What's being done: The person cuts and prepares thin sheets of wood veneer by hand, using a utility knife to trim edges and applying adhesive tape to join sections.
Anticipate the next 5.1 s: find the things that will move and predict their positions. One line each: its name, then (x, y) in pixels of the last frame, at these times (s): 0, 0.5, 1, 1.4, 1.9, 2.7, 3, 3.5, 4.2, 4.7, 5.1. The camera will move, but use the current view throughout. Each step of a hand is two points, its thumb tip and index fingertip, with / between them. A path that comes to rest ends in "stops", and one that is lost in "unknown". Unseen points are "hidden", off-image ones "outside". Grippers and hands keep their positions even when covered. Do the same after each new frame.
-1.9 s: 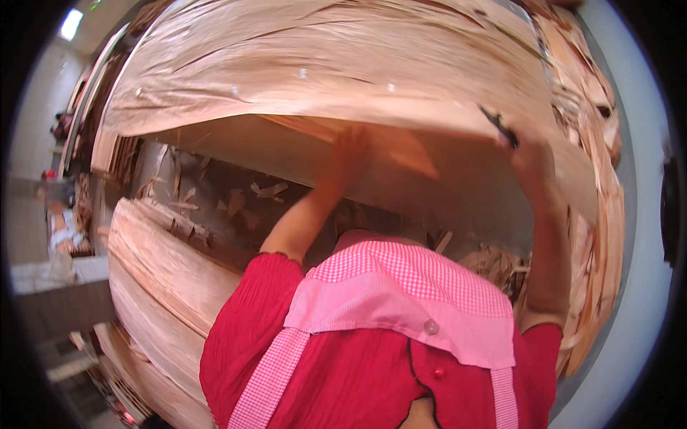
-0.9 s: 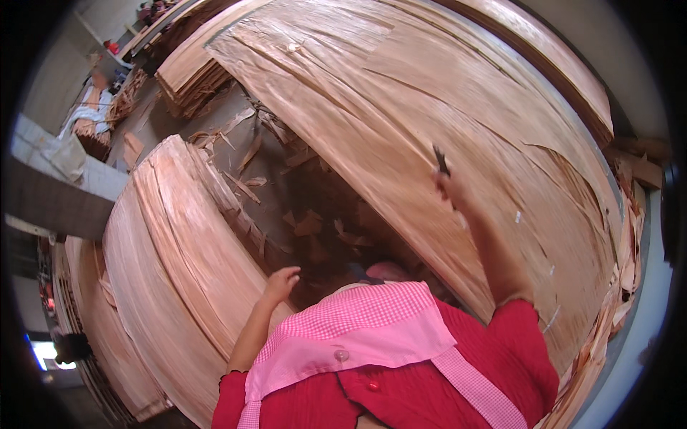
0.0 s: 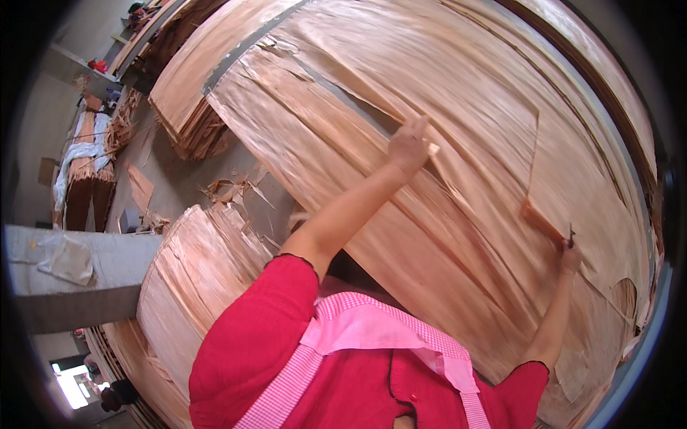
black utility knife: (571, 239) (478, 104) (381, 166) (379, 154) (430, 201) (407, 203) (446, 238) (348, 194) (352, 121) (332, 107) (329, 84)
long smooth veneer piece: (580, 209) (499, 129) (490, 128) stops
small curled veneer scrap: (432, 149) (335, 217) stops
short white tape strip: hidden hidden (379, 171) (377, 151) (425, 195) (401, 191) (443, 226) (353, 193) (357, 137) (336, 118) (329, 105)
left hand: (424, 141)/(418, 119) (332, 188)/(349, 180) (370, 141)/(382, 129) (365, 134)/(377, 122) (399, 158)/(414, 141) (394, 179)/(410, 169) (400, 183)/(421, 167) (320, 117)/(336, 97) (322, 114)/(337, 105) (298, 97)/(307, 86) (298, 96)/(305, 83)
right hand: (564, 237)/(568, 236) (465, 104)/(471, 114) (374, 151)/(372, 157) (375, 138)/(370, 141) (422, 181)/(420, 185) (404, 188)/(400, 192) (437, 225)/(433, 227) (342, 179)/(342, 183) (342, 121)/(343, 129) (321, 103)/(321, 108) (322, 93)/(325, 97)

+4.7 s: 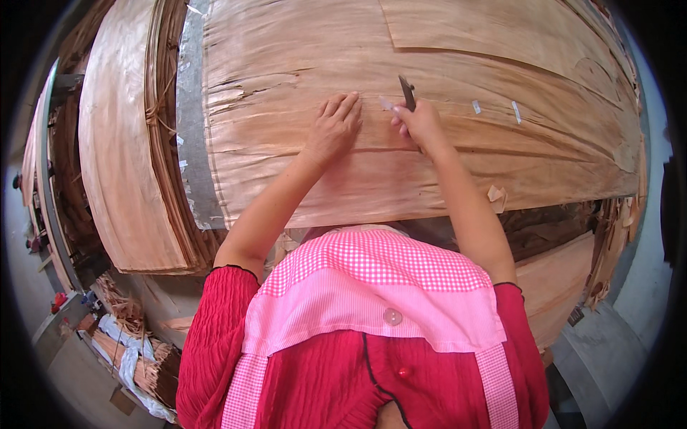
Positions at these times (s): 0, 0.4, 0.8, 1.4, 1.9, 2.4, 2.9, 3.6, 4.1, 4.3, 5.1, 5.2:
black utility knife: (411, 105) (375, 80) (392, 69) (451, 41) (341, 92) (305, 80) (230, 155) (202, 269) (199, 289) (212, 269) (286, 173) (321, 166)
long smooth veneer piece: (515, 34) (515, 34) (515, 34) (501, 18) (424, 37) (390, 8) (393, 19) (271, 311) (279, 284) (283, 215) (320, 112) (324, 117)
short white tape strip: (389, 106) (370, 99) (377, 98) (378, 98) hidden hidden hidden hidden hidden hidden hidden hidden
left hand: (359, 120)/(361, 101) (359, 120)/(357, 99) (358, 117)/(359, 99) (225, 178)/(217, 162) (169, 215)/(169, 207) (136, 173)/(137, 167) (156, 69)/(174, 49) (129, 215)/(145, 211) unknown
right hand: (395, 109)/(395, 113) (378, 96)/(387, 98) (388, 79)/(398, 75) (439, 38)/(446, 43) (328, 88)/(341, 86) (294, 50)/(300, 59) (201, 84)/(256, 50) outside (199, 293)/(222, 292) (183, 283)/(204, 272) (269, 150)/(286, 165) (304, 140)/(315, 154)

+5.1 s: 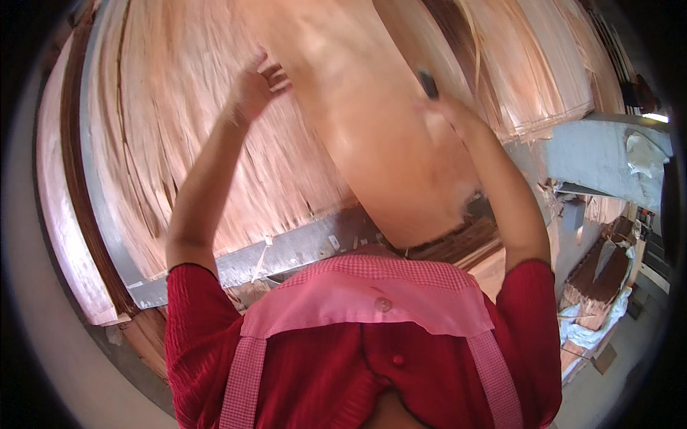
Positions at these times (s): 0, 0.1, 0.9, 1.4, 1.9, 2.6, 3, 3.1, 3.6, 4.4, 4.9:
black utility knife: (429, 88) (414, 58) (472, 49) (410, 59) (382, 50) (400, 55) (395, 61) (398, 62) (348, 109) (335, 86) (304, 87)
long smooth veneer piece: (354, 91) (355, 90) (387, 77) (364, 102) (342, 97) (341, 83) (345, 91) (347, 93) (336, 70) (331, 83) (331, 83)
left hand: (254, 47)/(269, 50) (295, 66)/(279, 60) (286, 10)/(288, 6) (281, 70)/(275, 56) (266, 53)/(254, 43) (282, 55)/(269, 40) (283, 61)/(273, 45) (297, 63)/(293, 45) (311, 70)/(321, 52) (305, 52)/(315, 33) (309, 64)/(317, 38)
right hand: (415, 104)/(418, 98) (397, 74)/(400, 75) (428, 31)/(437, 36) (402, 78)/(401, 62) (380, 67)/(387, 53) (395, 78)/(404, 69) (391, 81)/(401, 73) (393, 80)/(403, 73) (340, 98)/(338, 98) (330, 86)/(332, 86) (312, 96)/(315, 81)

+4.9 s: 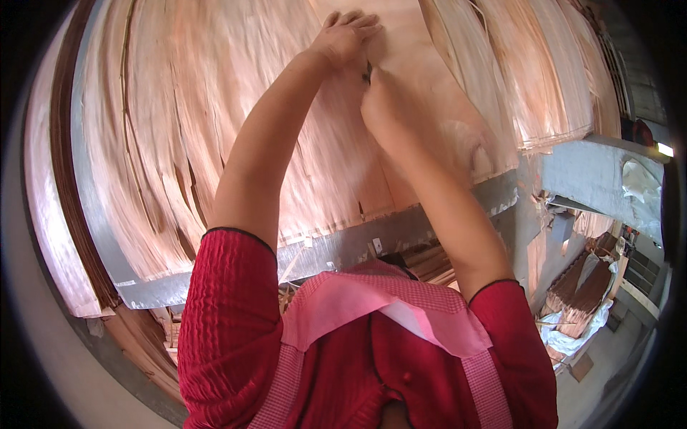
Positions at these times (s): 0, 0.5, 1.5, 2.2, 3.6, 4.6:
black utility knife: (368, 75) (417, 239) (458, 164) (483, 103) (436, 263) (334, 292)
long smooth veneer piece: (403, 75) (403, 75) (403, 75) (386, 22) (232, 207) (232, 207)
veneer patch with curved edge: hidden hidden hidden (423, 141) (445, 181) (445, 181)
left hand: (367, 52)/(382, 27) (373, 63)/(375, 16) (369, 66)/(385, 31) (383, 82)/(383, 69) (307, 291)/(303, 288) (321, 310)/(318, 308)
right hand: (378, 87)/(379, 71) (418, 240)/(422, 213) (461, 184)/(463, 159) (467, 120)/(470, 106) (426, 271)/(419, 262) (321, 294)/(316, 287)

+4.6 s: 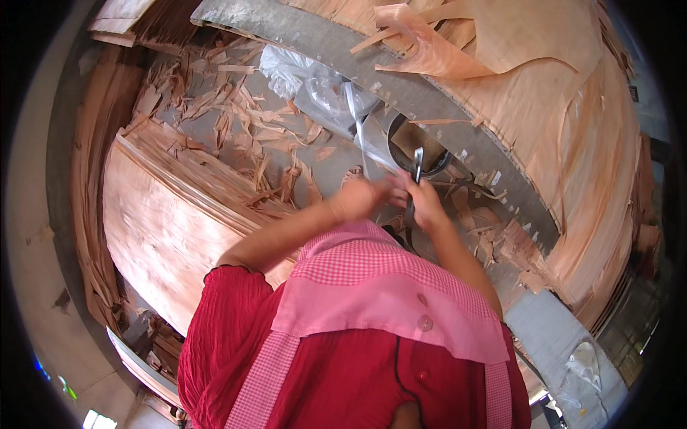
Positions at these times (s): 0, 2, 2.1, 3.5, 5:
black utility knife: (414, 188) (437, 181) (435, 180) (520, 216) (593, 252)
veneer patch with curved edge: (580, 161) (580, 161) (580, 161) (580, 161) (614, 208)
long white tape strip: (367, 145) (426, 174) (424, 173) (513, 209) (592, 241)
left hand: (382, 195)/(381, 191) (427, 168)/(422, 160) (424, 170)/(420, 163) (519, 197)/(521, 186) (542, 169)/(547, 146)
right hand: (407, 177)/(398, 173) (434, 182)/(434, 178) (432, 182)/(432, 178) (517, 213)/(510, 213) (584, 239)/(587, 238)

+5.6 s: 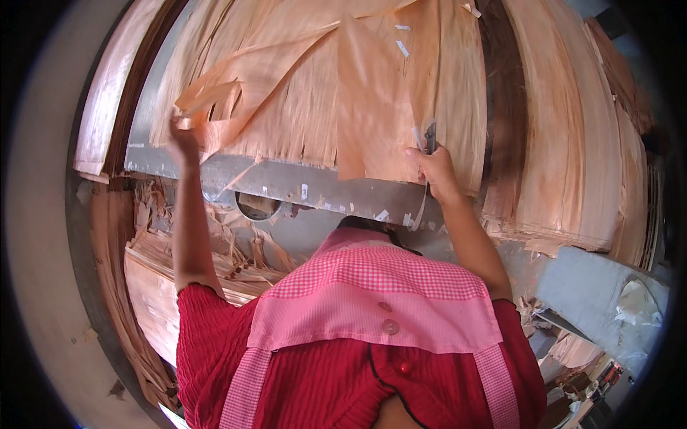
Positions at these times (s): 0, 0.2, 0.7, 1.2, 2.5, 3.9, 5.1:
black utility knife: (429, 148) (425, 154) (424, 161) (422, 160) (383, 50) (436, 115) (446, 116)
long white tape strip: (421, 145) (416, 151) (417, 155) (417, 154) (373, 56) (419, 98) (430, 113)
left hand: (189, 123)/(179, 105) (235, 74)/(227, 54) (371, 88)/(368, 66) (372, 87)/(370, 66) (375, 82)/(373, 64) (400, 109)/(406, 94) (351, 93)/(349, 76)
right hand: (410, 152)/(417, 154) (403, 156)/(411, 159) (404, 162)/(414, 165) (403, 159)/(411, 164) (380, 60)/(392, 62) (423, 100)/(422, 106) (427, 111)/(427, 115)

